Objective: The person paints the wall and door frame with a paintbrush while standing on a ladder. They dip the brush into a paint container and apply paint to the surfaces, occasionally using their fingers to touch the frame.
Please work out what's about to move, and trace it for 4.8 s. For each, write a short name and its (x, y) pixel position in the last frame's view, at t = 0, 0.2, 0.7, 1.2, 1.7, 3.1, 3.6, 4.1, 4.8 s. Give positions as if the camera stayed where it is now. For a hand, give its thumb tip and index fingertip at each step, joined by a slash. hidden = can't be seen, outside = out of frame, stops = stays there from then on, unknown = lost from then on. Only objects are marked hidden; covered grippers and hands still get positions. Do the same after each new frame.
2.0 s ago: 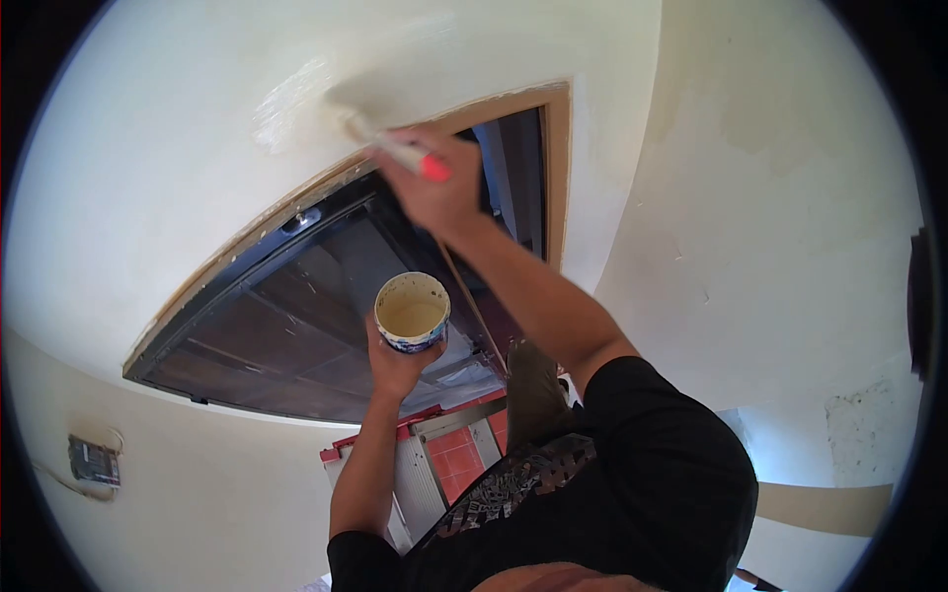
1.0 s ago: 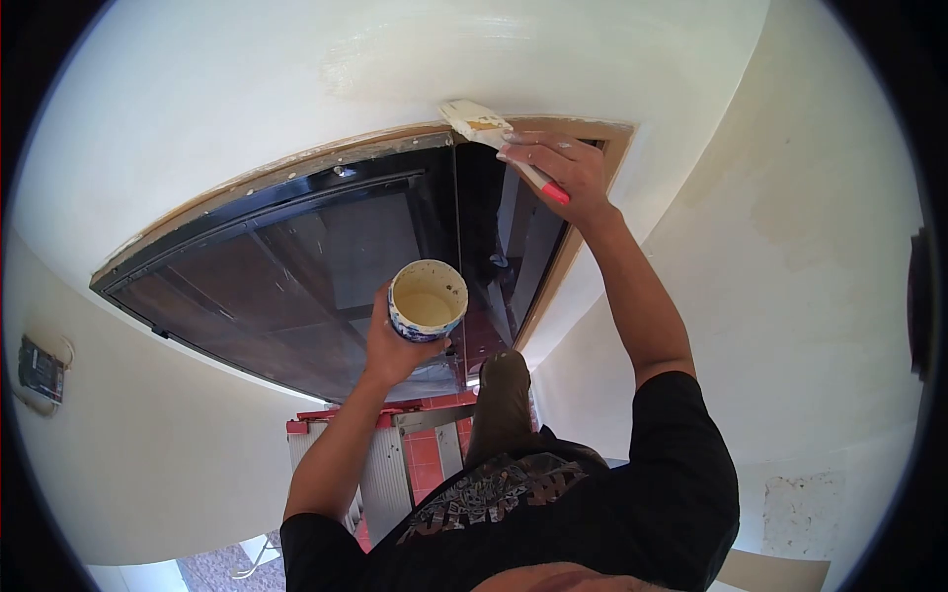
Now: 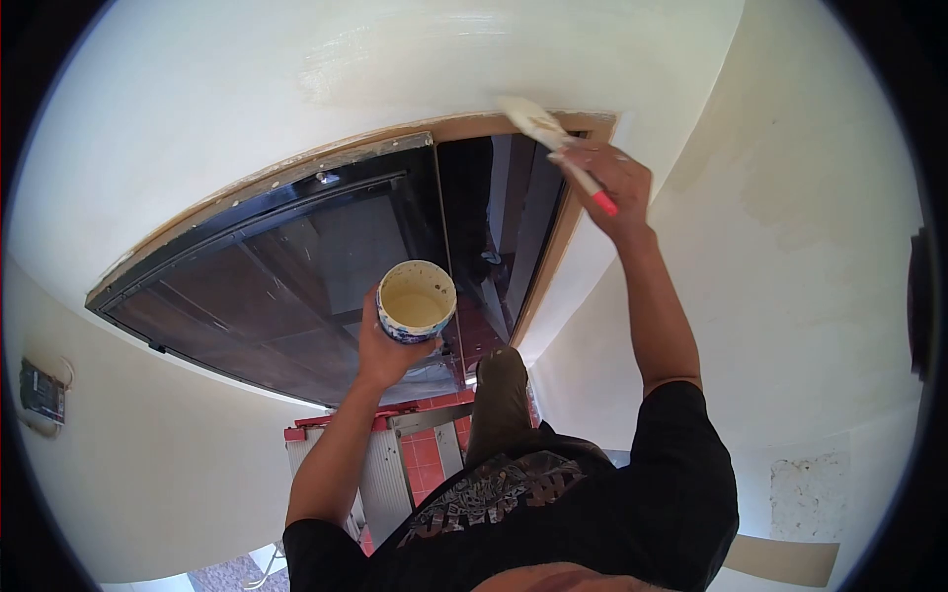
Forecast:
paintbrush with red-tipped handle: (558, 145) (513, 143) (620, 145) (466, 140) (370, 129) (451, 118) (380, 133) (519, 128) (530, 124)
right hand: (564, 165)/(560, 150) (532, 164)/(519, 149) (608, 152)/(621, 161) (459, 148)/(483, 156) (372, 144)/(393, 130) (450, 126)/(464, 125) (371, 148)/(381, 145) (511, 137)/(527, 136) (526, 135)/(543, 134)

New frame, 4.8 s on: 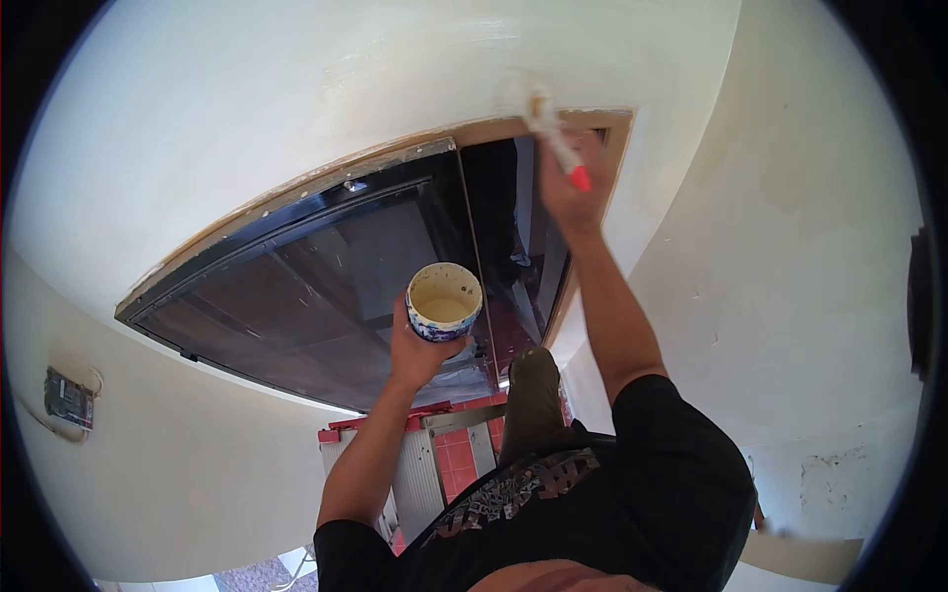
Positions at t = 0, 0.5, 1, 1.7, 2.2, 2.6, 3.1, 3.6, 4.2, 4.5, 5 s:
paintbrush with red-tipped handle: (547, 124) (485, 134) (669, 128) (591, 107) (542, 115) (476, 94) (521, 67) (570, 25) (454, 27) (612, 7) (549, 50)
right hand: (544, 135)/(560, 133) (485, 146)/(496, 144) (656, 131)/(667, 135) (587, 117)/(599, 114) (537, 127)/(549, 119) (481, 109)/(496, 103) (515, 74)/(526, 66) (556, 30)/(578, 26) (457, 37)/(466, 23) (604, 12)/(622, 9) (540, 59)/(551, 45)

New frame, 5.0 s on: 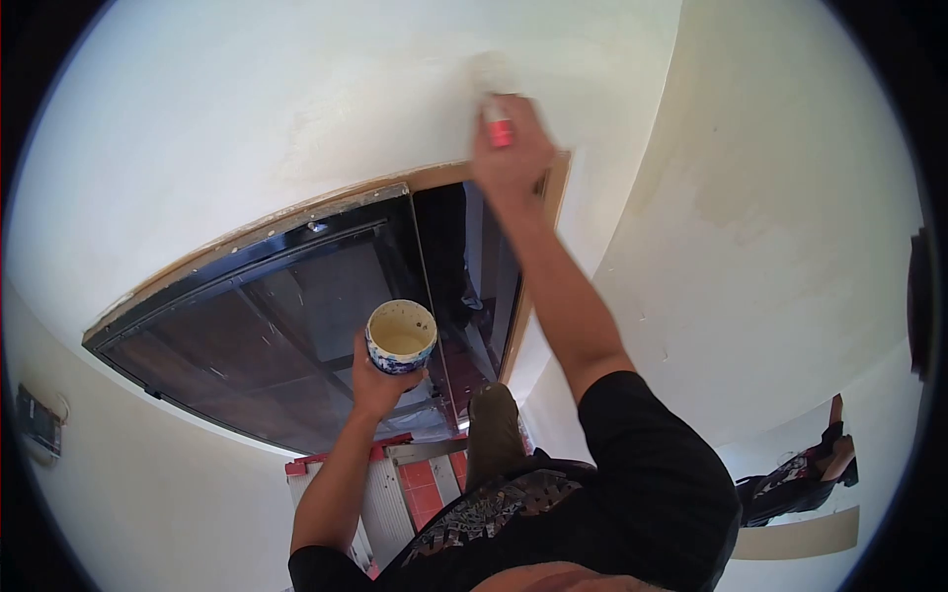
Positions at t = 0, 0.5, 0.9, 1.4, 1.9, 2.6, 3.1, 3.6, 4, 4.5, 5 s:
paintbrush with red-tipped handle: (493, 101) (629, 108) (396, 115) (382, 152) (269, 155) (571, 76) (214, 168) (594, 88) (494, 59) (429, 94) (491, 112)
right hand: (485, 109)/(495, 96) (617, 106)/(629, 110) (392, 127)/(407, 120) (377, 161)/(391, 158) (269, 164)/(263, 158) (555, 80)/(565, 78) (224, 169)/(223, 156) (592, 89)/(606, 96) (481, 66)/(491, 48) (423, 103)/(433, 85) (480, 118)/(488, 101)

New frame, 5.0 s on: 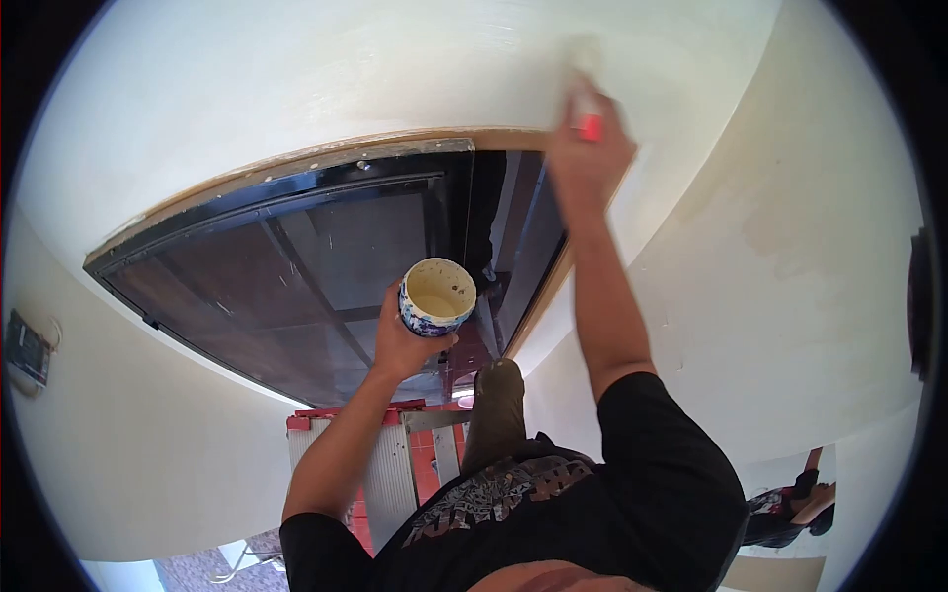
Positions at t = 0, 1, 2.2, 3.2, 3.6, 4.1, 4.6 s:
paintbrush with red-tipped handle: (585, 89) (503, 126) (600, 115) (481, 101) (401, 126) (450, 116) (565, 134)
right hand: (572, 91)/(585, 77) (492, 143)/(501, 121) (606, 129)/(615, 112) (480, 116)/(491, 101) (401, 138)/(401, 125) (457, 132)/(462, 115) (556, 141)/(564, 129)

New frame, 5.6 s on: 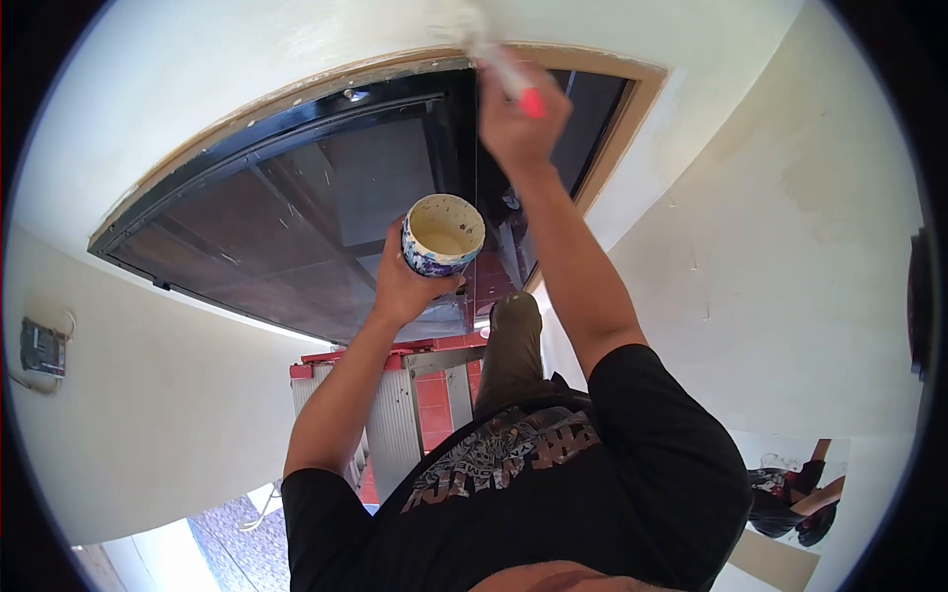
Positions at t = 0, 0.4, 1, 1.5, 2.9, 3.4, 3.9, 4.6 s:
paintbrush with red-tipped handle: (487, 53) (620, 174) (532, 282) (516, 279) (481, 270) (484, 272) (482, 268) (498, 273)
small blue-and-white paint container: (441, 235) (445, 233) (488, 282) (486, 281) (454, 274) (458, 274) (457, 272) (468, 273)
left hand: (463, 282)/(419, 216) (462, 279)/(416, 212) (510, 329)/(459, 245) (508, 334)/(453, 250) (487, 319)/(441, 264) (489, 317)/(441, 264) (490, 316)/(445, 265) (499, 316)/(451, 258)
right hand: (491, 70)/(500, 54) (662, 193)/(655, 179) (569, 286)/(563, 271) (552, 283)/(548, 265) (601, 84)/(656, 78) (592, 76)/(641, 71) (593, 76)/(626, 66) (567, 370)/(583, 367)

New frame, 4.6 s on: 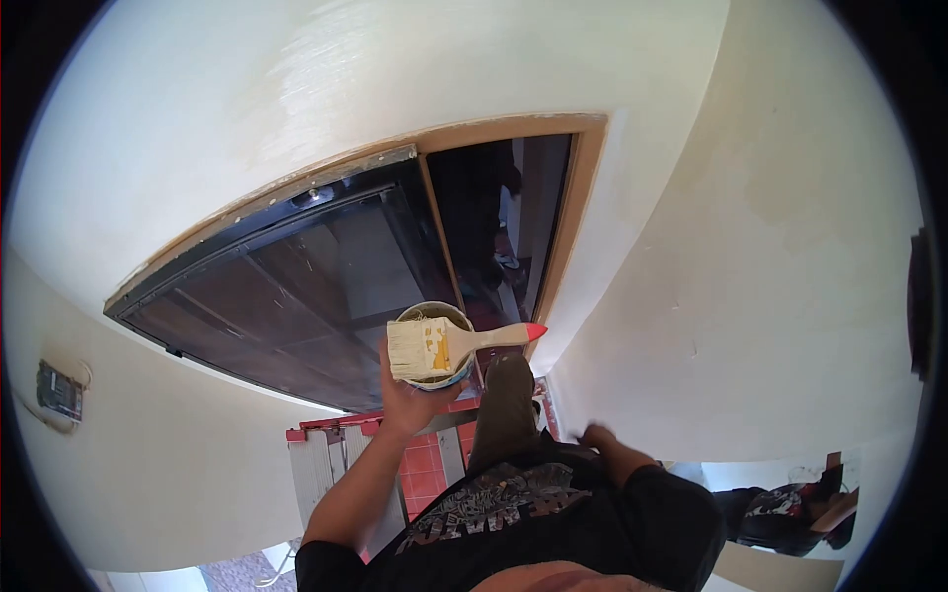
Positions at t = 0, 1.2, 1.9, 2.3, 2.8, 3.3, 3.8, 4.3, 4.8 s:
right hand: (565, 423)/(583, 418) (543, 136)/(590, 120) (517, 141)/(564, 119) (502, 148)/(545, 120) (481, 153)/(520, 145) (485, 172)/(519, 163) (565, 445)/(570, 436) (519, 166)/(540, 174) (477, 125)/(517, 132)

